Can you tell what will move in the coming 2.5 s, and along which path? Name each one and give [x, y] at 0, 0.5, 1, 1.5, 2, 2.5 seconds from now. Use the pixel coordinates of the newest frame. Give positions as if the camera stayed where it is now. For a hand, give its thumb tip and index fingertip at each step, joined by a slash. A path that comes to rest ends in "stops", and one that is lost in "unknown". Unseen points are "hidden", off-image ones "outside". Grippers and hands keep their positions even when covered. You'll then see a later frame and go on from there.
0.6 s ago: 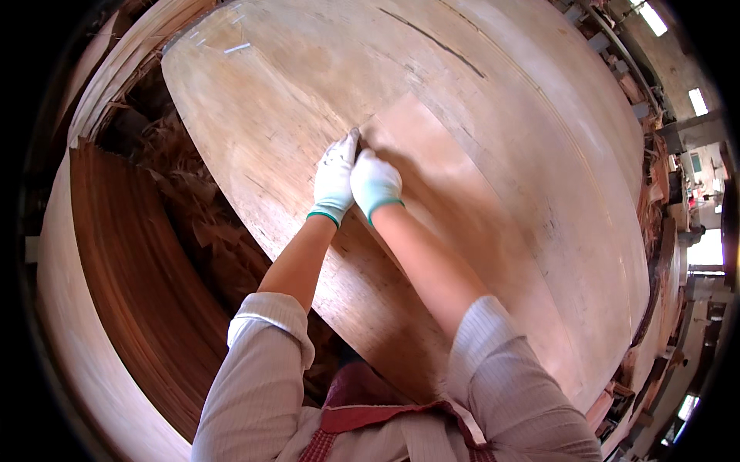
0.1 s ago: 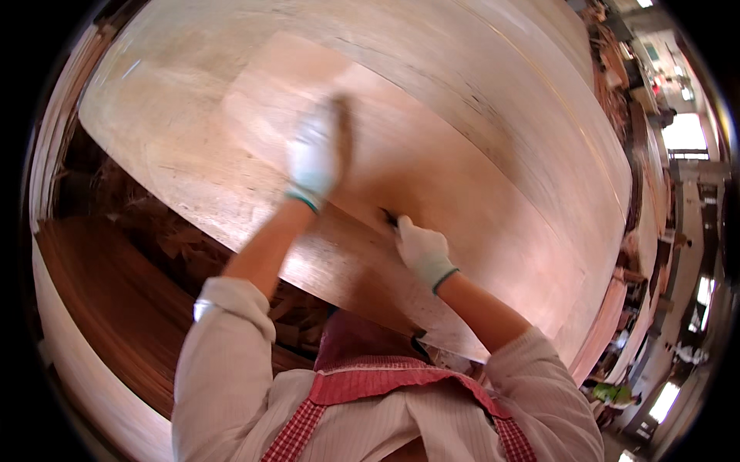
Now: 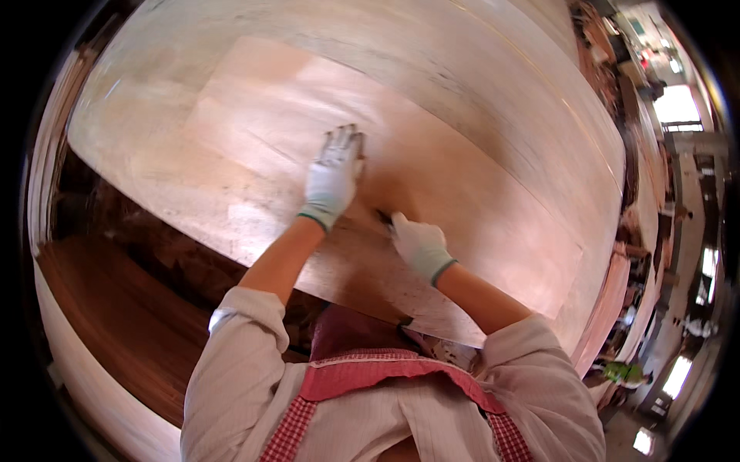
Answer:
small dark utility knife: [386, 219] [485, 273] [535, 279] [536, 230] [218, 96] [422, 117]
left hand: [343, 153]/[346, 129] [484, 232]/[487, 215] [486, 242]/[490, 222] [247, 104]/[229, 85] [229, 102]/[208, 74] [245, 94]/[242, 78]
right hand: [405, 238]/[409, 232] [501, 285]/[502, 282] [539, 281]/[540, 275] [529, 231]/[528, 222] [227, 95]/[234, 89] [420, 116]/[424, 113]

